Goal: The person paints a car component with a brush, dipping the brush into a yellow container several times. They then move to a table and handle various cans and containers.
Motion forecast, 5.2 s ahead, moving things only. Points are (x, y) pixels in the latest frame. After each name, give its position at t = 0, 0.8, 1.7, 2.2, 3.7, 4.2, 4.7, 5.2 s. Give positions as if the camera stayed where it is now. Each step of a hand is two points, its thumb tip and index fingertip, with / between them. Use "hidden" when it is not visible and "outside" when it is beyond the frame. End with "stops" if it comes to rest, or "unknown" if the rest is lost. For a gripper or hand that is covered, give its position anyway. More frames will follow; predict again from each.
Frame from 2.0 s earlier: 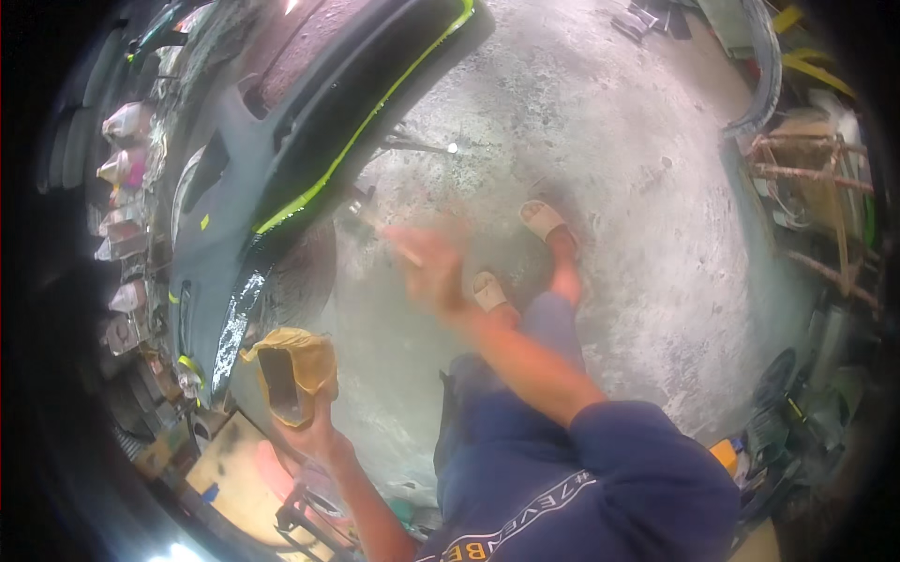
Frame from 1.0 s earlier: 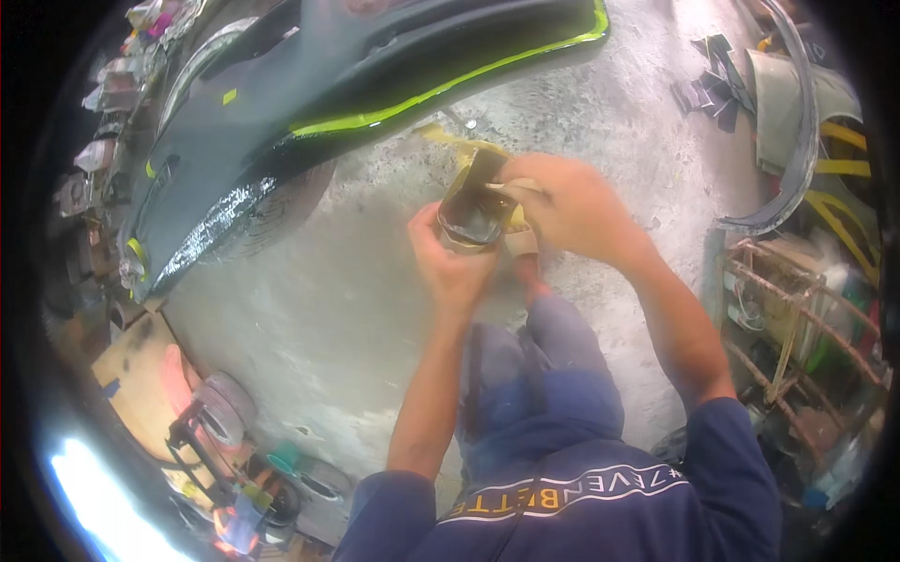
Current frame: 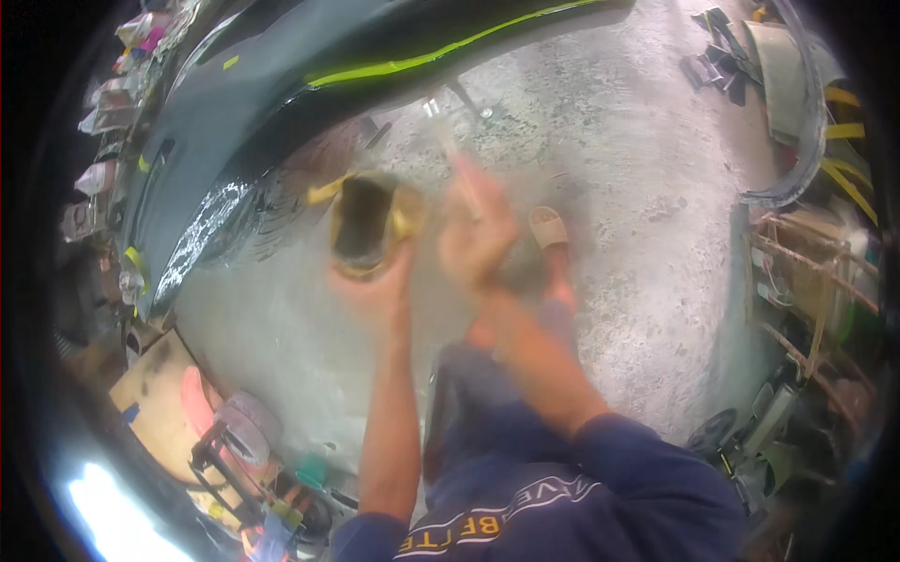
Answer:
wooden paintbrush with orange bristles: (449, 146) (627, 59) (606, 63) (552, 81) (443, 136) (556, 78) (364, 214) (638, 39)
yellow taped container: (371, 223) (335, 295) (349, 287) (398, 261) (365, 314) (376, 324) (374, 331) (420, 294)
left hand: (398, 245)/(348, 248) (365, 312)/(317, 310) (383, 307)/(329, 301) (432, 282)/(378, 277) (397, 327)/(351, 334) (403, 339)/(363, 344) (402, 345)/(361, 347) (443, 317)/(399, 312)
right hand: (453, 189)/(464, 161) (637, 85)/(642, 73) (622, 86)/(624, 71) (550, 124)/(560, 97) (444, 180)/(450, 148) (580, 108)/(579, 84) (401, 228)/(390, 211) (655, 59)/(653, 43)

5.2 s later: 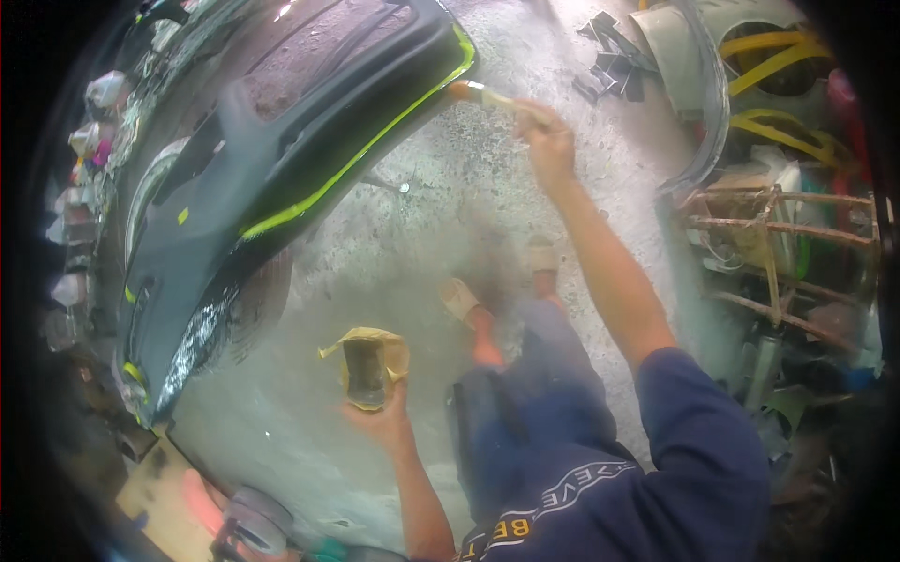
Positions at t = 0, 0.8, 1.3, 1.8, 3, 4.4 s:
wooden paintbrush with orange bristles: (499, 101) (476, 129) (559, 113) (524, 84) (486, 34) (566, 77)
yellow taped container: (371, 367) (430, 293) (510, 187) (513, 149) (535, 322) (547, 133)
left hand: (394, 381)/(358, 384) (463, 302)/(420, 314) (528, 206)/(478, 208) (545, 152)/(508, 176) (561, 310)/(527, 350) (581, 134)/(549, 159)
right hand: (517, 114)/(514, 100) (485, 138)/(480, 124) (575, 106)/(564, 98) (543, 83)/(527, 80) (507, 37)/(496, 32) (583, 70)/(571, 73)

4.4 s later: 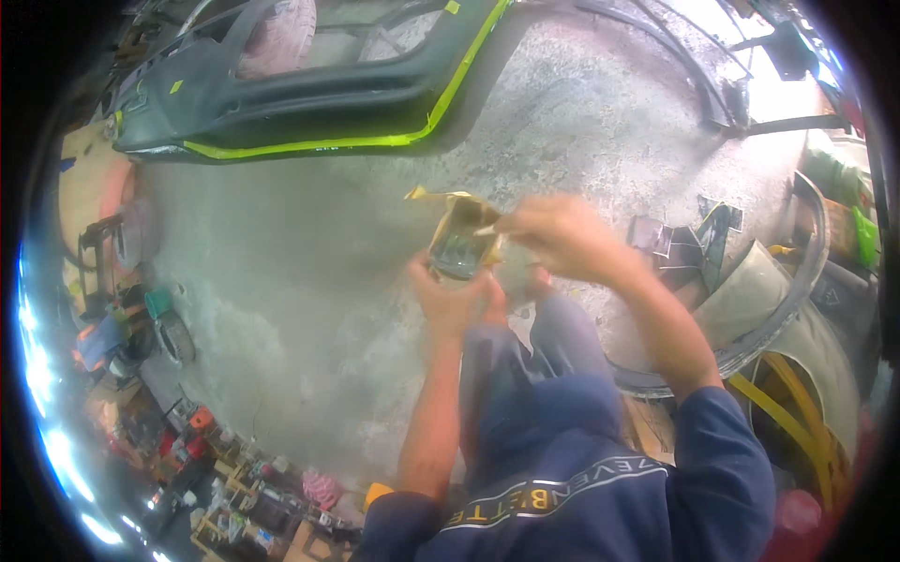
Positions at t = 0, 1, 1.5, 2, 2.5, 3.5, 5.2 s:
wooden paintbrush with orange bristles: (495, 228) (491, 160) (449, 180) (502, 150) (542, 93) (533, 68) (545, 48)
yellow taped container: (463, 237) (412, 219) (385, 273) (425, 254) (430, 257) (457, 233) (446, 254)
left hand: (486, 269)/(435, 256) (439, 229)/(396, 231) (403, 289)/(369, 287) (439, 272)/(403, 260) (445, 277)/(408, 265) (475, 253)/(436, 244) (475, 266)/(431, 266)
right hand: (523, 240)/(506, 229) (498, 200)/(495, 173) (470, 208)/(473, 185) (538, 163)/(532, 143) (578, 107)/(568, 88) (569, 62)/(558, 53) (574, 68)/(560, 50)

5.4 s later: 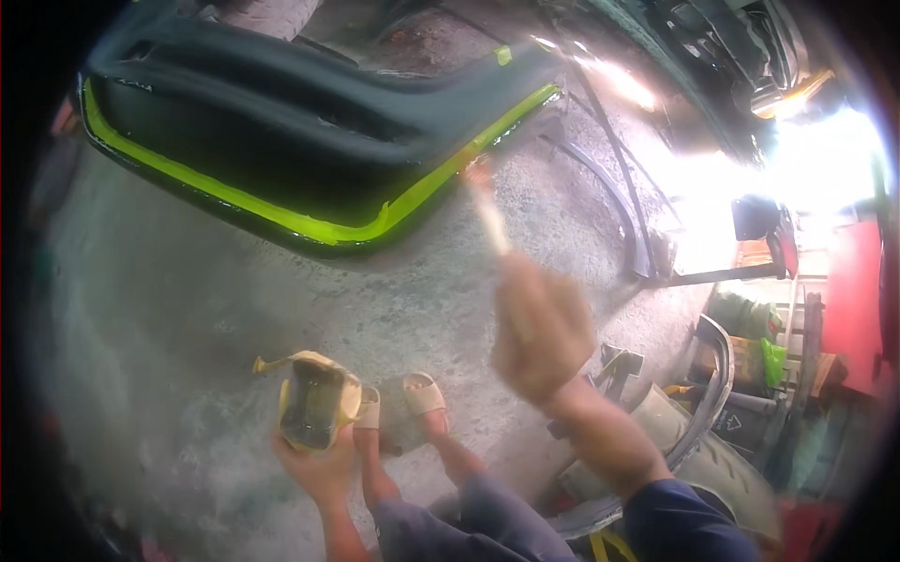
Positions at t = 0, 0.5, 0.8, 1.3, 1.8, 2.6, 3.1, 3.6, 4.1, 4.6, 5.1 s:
wooden paintbrush with orange bristles: (495, 232) (561, 178) (615, 119) (558, 197) (506, 242) (623, 128) (399, 340) (463, 274) (477, 258) (547, 193) (443, 287)
yellow taped container: (318, 402) (301, 416) (301, 414) (303, 419) (306, 422) (307, 422) (306, 418) (296, 417) (285, 416) (331, 400) (340, 397)
left hand: (344, 427)/(293, 415) (321, 439)/(279, 429) (320, 438)/(276, 427) (323, 445)/(276, 431) (324, 445)/(281, 435) (330, 446)/(280, 432) (331, 444)/(276, 429) (323, 440)/(275, 432) (309, 441)/(261, 428) (356, 429)/(300, 409) (368, 422)/(314, 404)
right hand: (513, 288)/(510, 260) (609, 194)/(596, 173) (652, 147)/(649, 124) (596, 241)/(568, 229) (561, 279)/(531, 270) (632, 161)/(632, 140) (445, 381)/(437, 367) (464, 330)/(472, 304) (506, 286)/(506, 265) (535, 229)/(551, 203) (468, 308)/(468, 286)

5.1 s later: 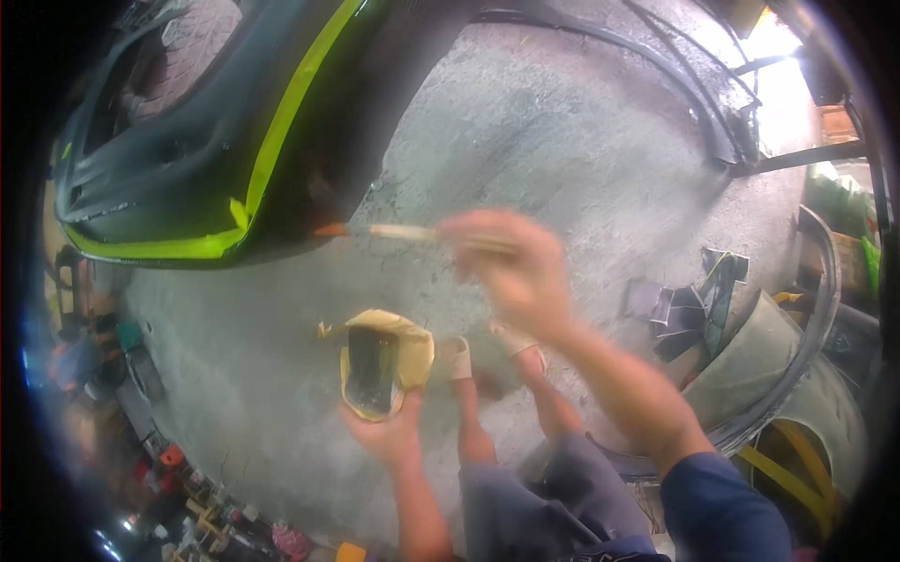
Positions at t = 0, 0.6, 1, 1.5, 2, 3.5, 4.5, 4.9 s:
wooden paintbrush with orange bristles: (415, 235) (387, 199) (325, 331) (454, 264) hidden hidden (390, 290) (412, 175)
yellow taped container: (382, 365) (394, 357) (367, 388) (338, 417) (339, 431) (359, 455) (350, 428) (373, 363)
left hand: (415, 387)/(358, 377) (428, 381)/(374, 378) (396, 407)/(349, 406) (362, 436)/(324, 428) (359, 447)/(327, 440) (373, 465)/(349, 468) (370, 444)/(334, 438) (399, 388)/(350, 383)
right hand: (461, 250)/(444, 225) (423, 280)/(397, 241) (408, 353)/(356, 343) (523, 293)/(480, 272) (147, 257)/(148, 258) (398, 315)/(390, 306) (442, 345)/(406, 333) (452, 176)/(440, 152)

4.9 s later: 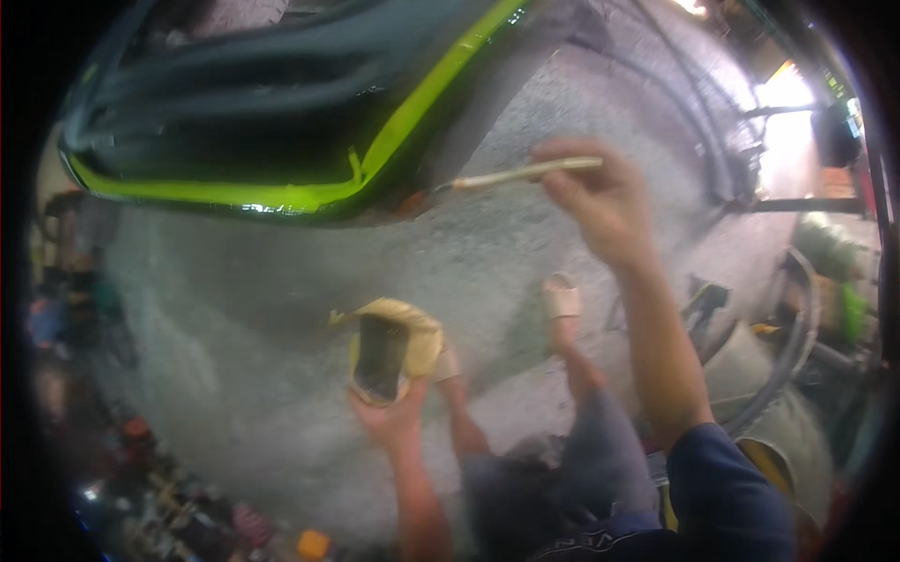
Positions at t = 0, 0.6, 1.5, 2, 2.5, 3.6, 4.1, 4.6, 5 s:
wooden paintbrush with orange bristles: (499, 178) (585, 102) (628, 88) (544, 145) (691, 96) outside outside outside (658, 24)
yellow taped container: (391, 351) (365, 318) (400, 343) (424, 334) (524, 244) (595, 137) (586, 250) (577, 265) (584, 237)
left hand: (418, 377)/(364, 369) (399, 346)/(334, 329) (428, 373)/(374, 356) (451, 368)/(395, 349) (560, 276)/(488, 255) (630, 177)/(566, 138) (610, 281)/(559, 258) (606, 282)/(547, 261) (610, 265)/(542, 243)
right hand: (536, 187)/(529, 165) (580, 147)/(600, 116) (614, 120)/(622, 97) (556, 173)/(553, 135) (714, 106)/(700, 91) (665, 6)/outside (651, 14)/outside outside (666, 20)/(658, 9)

